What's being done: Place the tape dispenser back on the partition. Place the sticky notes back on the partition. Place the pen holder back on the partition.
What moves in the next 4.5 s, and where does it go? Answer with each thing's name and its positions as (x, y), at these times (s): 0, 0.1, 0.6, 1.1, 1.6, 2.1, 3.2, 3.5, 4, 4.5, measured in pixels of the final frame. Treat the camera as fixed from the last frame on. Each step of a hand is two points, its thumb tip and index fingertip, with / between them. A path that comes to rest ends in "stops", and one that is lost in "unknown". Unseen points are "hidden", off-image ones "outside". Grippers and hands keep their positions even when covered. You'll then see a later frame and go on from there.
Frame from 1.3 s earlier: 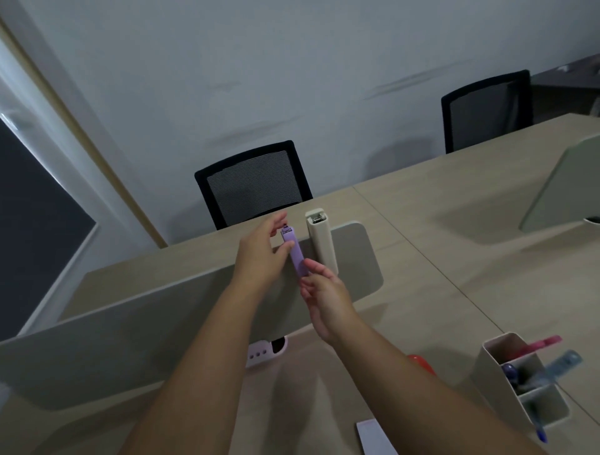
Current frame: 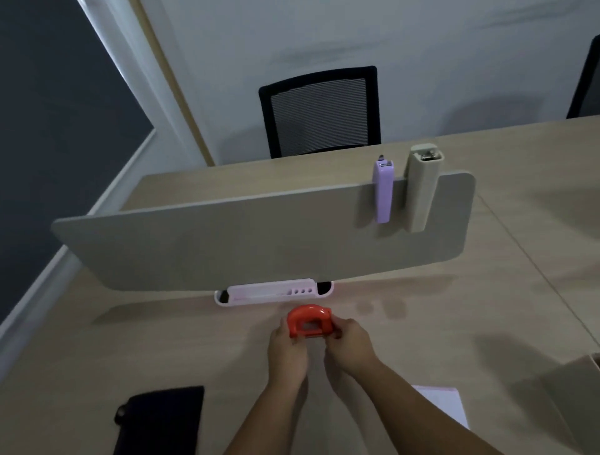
red tape dispenser: (310, 320) (304, 314) (298, 309) stops
pale purple sticky notes: (444, 406) (444, 406) (444, 406) (458, 433) (457, 450) outside (262, 287) stops
left hand: (297, 337)/(303, 322) (293, 325)/(296, 314) (334, 387)/(316, 343) (454, 446)/(420, 380) outside/(419, 408) outside/(386, 411) (244, 290)/(244, 281) (244, 294)/(239, 287) (359, 386)/(359, 380) outside
right hand: (333, 339)/(321, 322) (327, 333)/(314, 318) (392, 357)/(394, 327) (453, 453)/(442, 390) outside/(451, 418) outside/(413, 445) (287, 285)/(289, 285) (291, 287)/(294, 285) (404, 372)/(395, 354) outside

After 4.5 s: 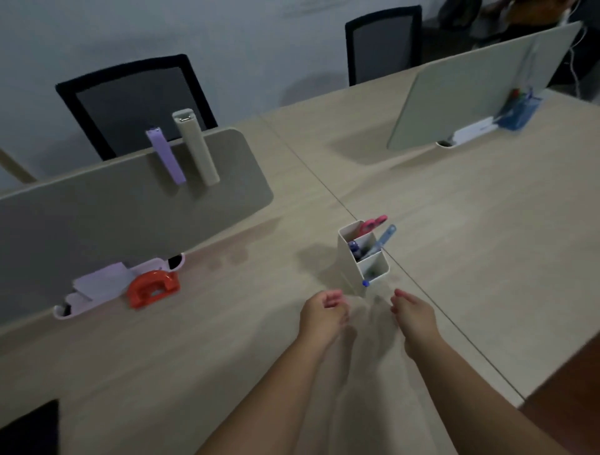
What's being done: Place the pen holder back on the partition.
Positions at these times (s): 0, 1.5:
beige pen holder with pens: (362, 256) (201, 254)
left hand: (346, 307)/(344, 298) (191, 278)/(189, 256)
right hand: (392, 301)/(391, 293) (212, 263)/(209, 256)

